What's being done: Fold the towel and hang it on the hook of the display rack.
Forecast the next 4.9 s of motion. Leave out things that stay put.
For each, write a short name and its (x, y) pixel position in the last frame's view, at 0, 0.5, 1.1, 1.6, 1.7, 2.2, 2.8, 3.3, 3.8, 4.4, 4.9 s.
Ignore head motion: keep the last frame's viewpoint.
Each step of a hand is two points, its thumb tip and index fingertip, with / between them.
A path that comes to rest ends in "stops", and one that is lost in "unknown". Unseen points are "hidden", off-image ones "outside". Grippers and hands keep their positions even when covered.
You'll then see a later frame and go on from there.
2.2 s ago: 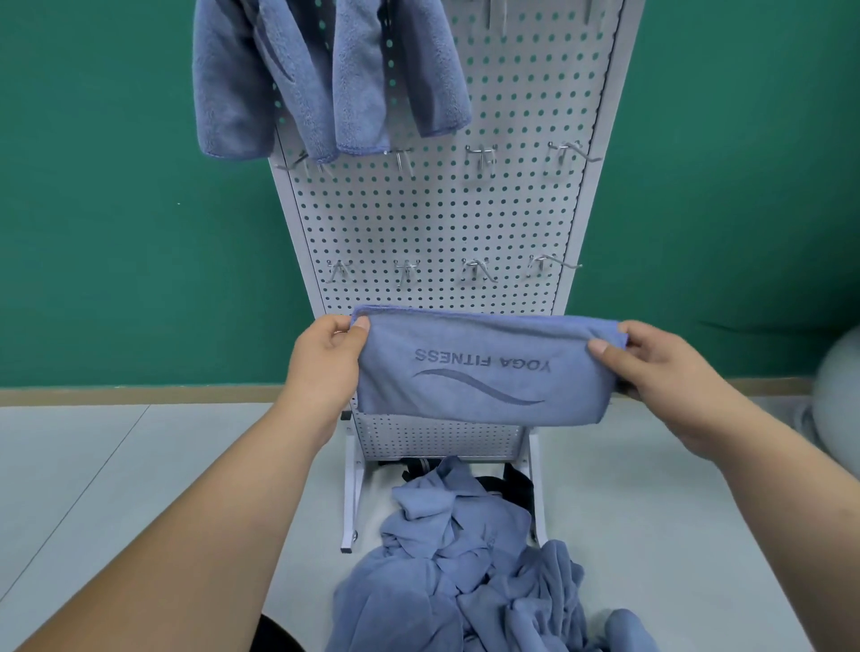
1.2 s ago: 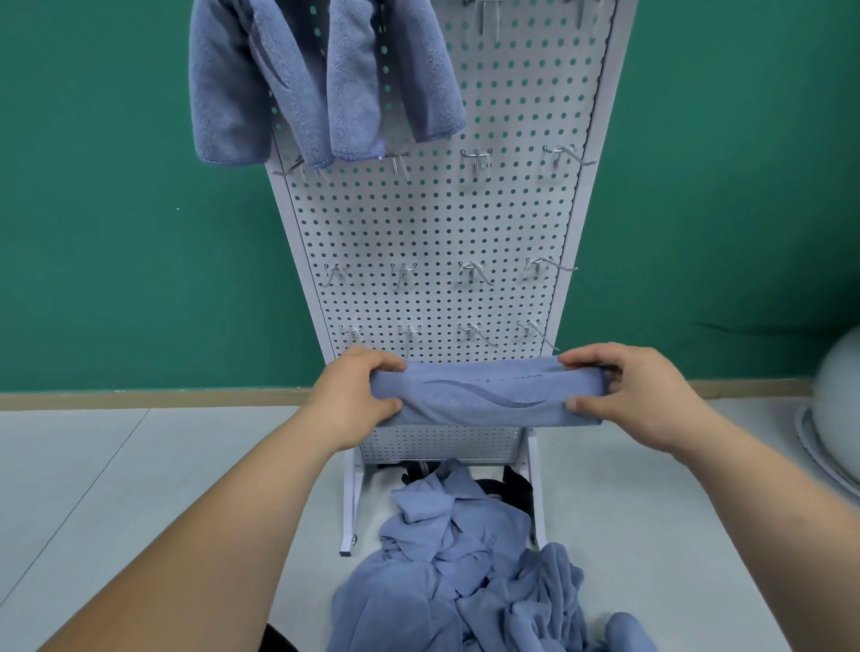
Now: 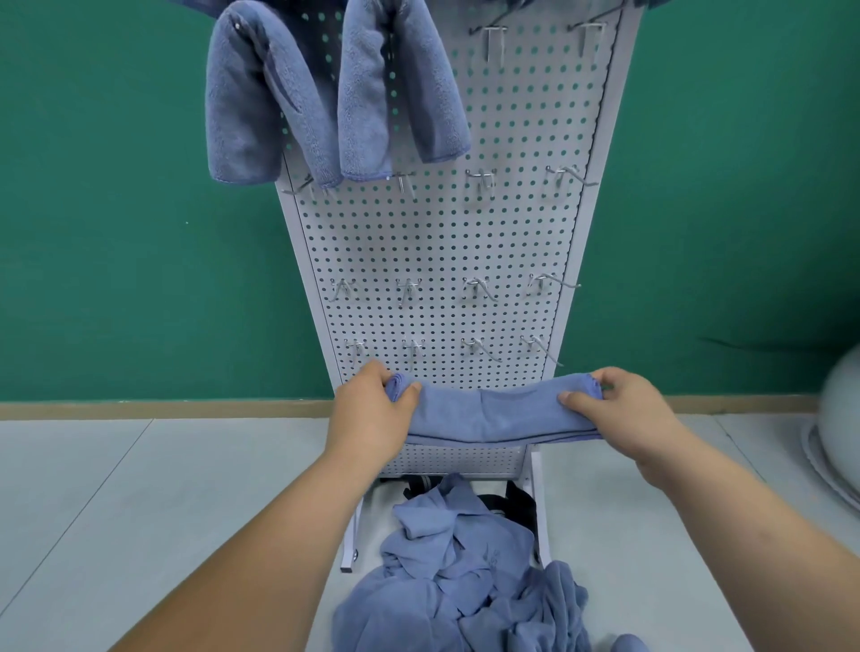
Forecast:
blue towel: (489, 413) (484, 415) (488, 403) (504, 339) (511, 298) (532, 56) (513, 98) (506, 110) (521, 135) stops
left hand: (409, 379)/(389, 395) (471, 384)/(463, 404) (480, 415)/(479, 371) (503, 345)/(503, 291) (505, 291)/(505, 238) outside (479, 4)/(492, 27) (459, 42)/(476, 58) (477, 272)/(445, 235) outside (398, 639)/(397, 648)
right hand: (561, 394)/(575, 397) (498, 394)/(511, 387) (504, 399)/(503, 370) (521, 340)/(531, 292) (527, 286)/(541, 233) outside (578, 9)/(563, 33) (567, 28)/(557, 47) (515, 277)/(543, 217) (501, 635)/(497, 603) outside/(481, 614)

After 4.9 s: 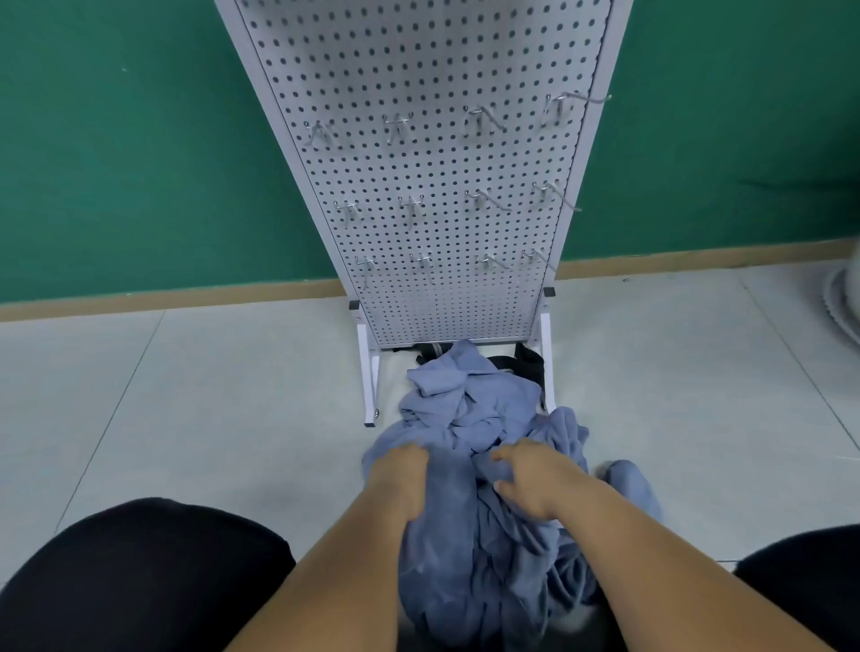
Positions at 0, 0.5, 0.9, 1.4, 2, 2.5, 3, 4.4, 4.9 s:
blue towel: (460, 524) (448, 427) (512, 332) (536, 385) (516, 376) (494, 382) (507, 350) (493, 358) (489, 302)
left hand: (419, 472)/(418, 479) (459, 343)/(475, 335) (399, 275)/(416, 242) (482, 345)/(474, 338) (492, 323)/(476, 321) (495, 324)/(467, 312) (471, 308)/(425, 303) (452, 259)/(448, 273) (398, 246)/(400, 253)
right hand: (495, 481)/(492, 451) (473, 418)/(485, 395) (524, 298)/(524, 295) (561, 320)/(552, 320) (544, 322)/(537, 315) (514, 307)/(521, 308) (603, 269)/(610, 275) (536, 300)/(545, 293) (580, 246)/(594, 244)

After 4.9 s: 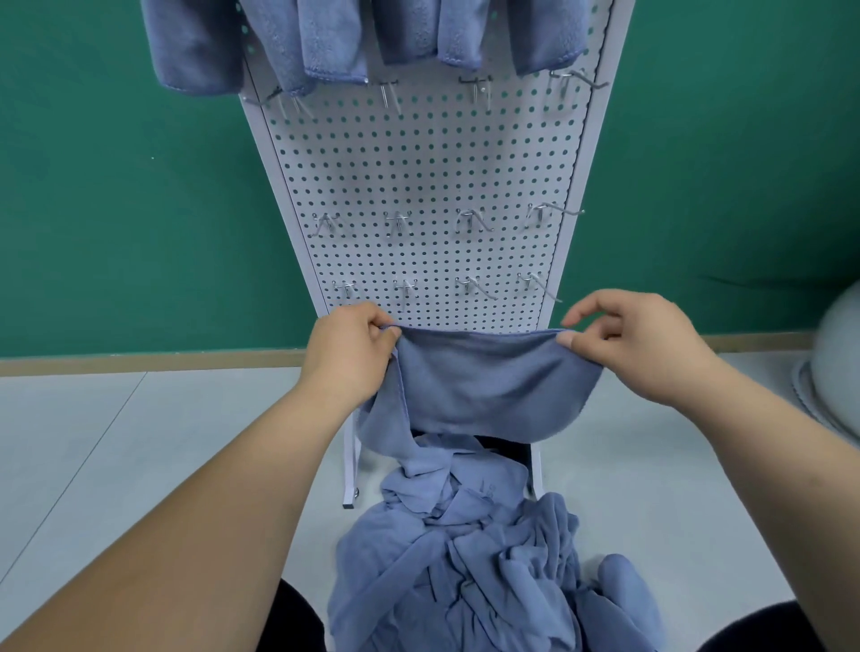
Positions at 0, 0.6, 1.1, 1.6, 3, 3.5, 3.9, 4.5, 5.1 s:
blue towel: (477, 384) (479, 458) (481, 443) (484, 448) (464, 380) (487, 371) (497, 341) (488, 404) (478, 429)
left hand: (391, 326)/(393, 333) (470, 363)/(471, 340) (490, 368)/(490, 338) (491, 378)/(485, 362) (366, 302)/(367, 301) (365, 316)/(367, 315) (369, 277)/(377, 289) (439, 331)/(433, 338) (476, 349)/(475, 347)
right hand: (562, 336)/(575, 335) (509, 376)/(509, 374) (502, 357)/(508, 345) (501, 368)/(511, 378) (588, 332)/(594, 329) (603, 299)/(603, 293) (639, 255)/(627, 269) (545, 315)/(542, 320) (492, 349)/(492, 346)

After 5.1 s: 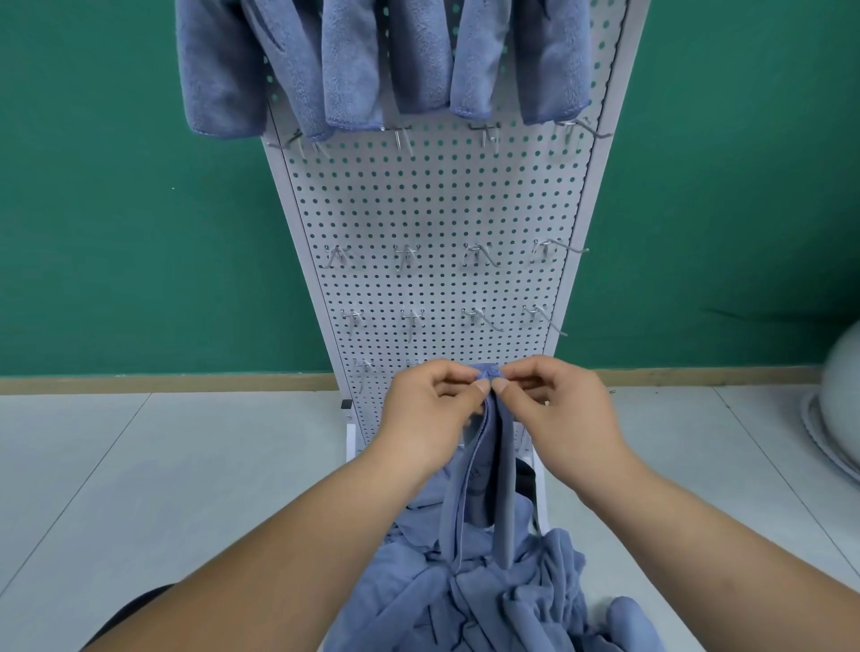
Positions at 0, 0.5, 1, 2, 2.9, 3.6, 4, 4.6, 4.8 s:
blue towel: (484, 464) (485, 435) (501, 458) (505, 473) (473, 410) (491, 341) (495, 374) (500, 380) (507, 383)
left hand: (483, 382)/(481, 381) (474, 373)/(494, 379) (439, 379)/(439, 379) (487, 425)/(482, 394) (427, 336)/(436, 325) (362, 292)/(370, 307) (373, 309)/(375, 312) (414, 353)/(408, 333) (406, 378)/(414, 359)
right hand: (499, 383)/(499, 380) (495, 390)/(511, 383) (545, 379)/(537, 384) (499, 413)/(500, 409) (524, 464)/(548, 446) (598, 318)/(604, 317) (592, 337)/(605, 317) (591, 370)/(592, 341) (601, 385)/(589, 361)

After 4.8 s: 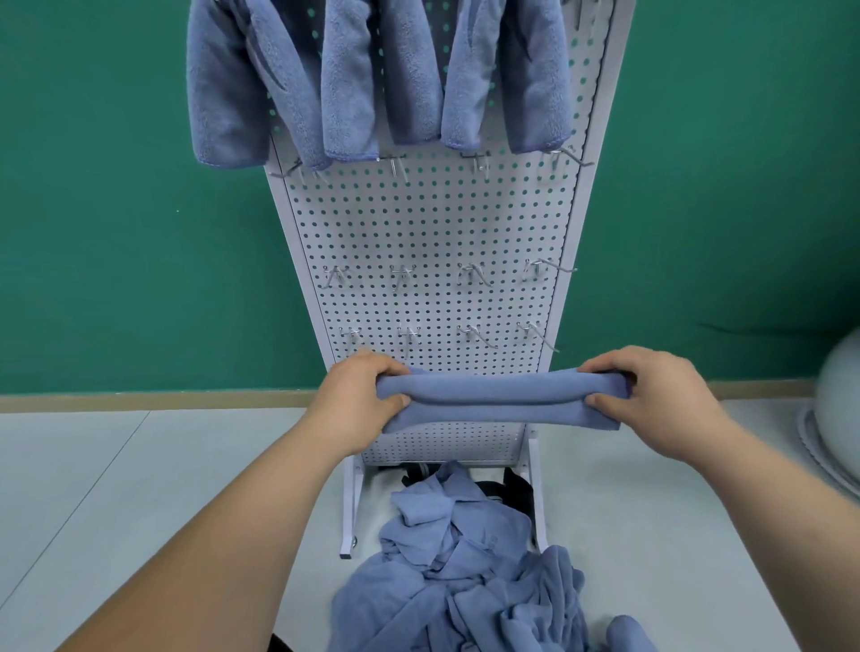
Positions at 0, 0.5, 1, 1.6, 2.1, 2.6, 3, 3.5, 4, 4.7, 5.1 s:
blue towel: (500, 399) (499, 379) (504, 400) (524, 400) (583, 336) outside (637, 10) (602, 60) (604, 89) stops
blue towel: hidden hidden hidden hidden hidden hidden hidden hidden hidden outside (496, 612)
left hand: (402, 395)/(410, 375) (392, 350)/(381, 371) (427, 369)/(401, 392) (510, 384)/(491, 376) (579, 359)/(593, 304) (618, 11)/outside (590, 6)/(614, 13) (572, 96)/(560, 110) (496, 450)/(487, 413) outside/(461, 641) (485, 548)/(495, 518)
right hand: (592, 401)/(580, 377) (594, 374)/(597, 362) (578, 379)/(595, 381) (550, 388)/(558, 371) (599, 331)/(609, 306) outside outside (630, 94)/(636, 64) (568, 433)/(574, 394) outside (513, 559)/(503, 535)

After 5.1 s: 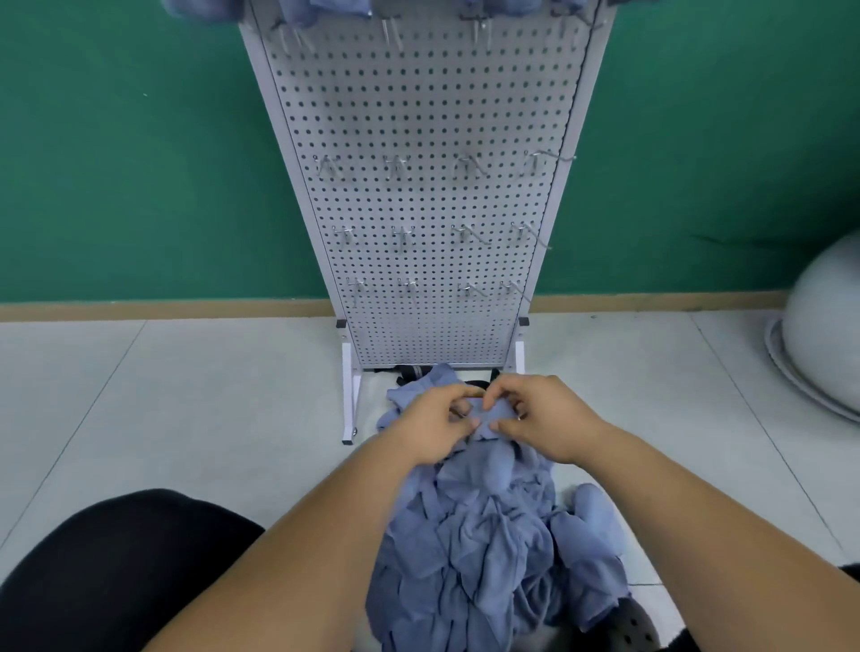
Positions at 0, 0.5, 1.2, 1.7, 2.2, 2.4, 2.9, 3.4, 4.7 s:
blue towel: (481, 470) (497, 368) (458, 378) (452, 369) (454, 368) (463, 375) (471, 360) (489, 334) (461, 321)
left hand: (473, 424)/(483, 401) (480, 308)/(475, 300) (415, 328)/(416, 316) (453, 299)/(452, 294) (448, 303)/(445, 298) (451, 304)/(444, 308) (378, 265)/(375, 275) (343, 257)/(344, 271) (381, 256)/(377, 263)
right hand: (497, 429)/(489, 410) (512, 331)/(521, 312) (518, 327)/(525, 324) (469, 315)/(469, 305) (458, 306)/(455, 310) (462, 312)/(465, 319) (529, 301)/(531, 307) (590, 301)/(579, 307) (565, 297)/(550, 296)

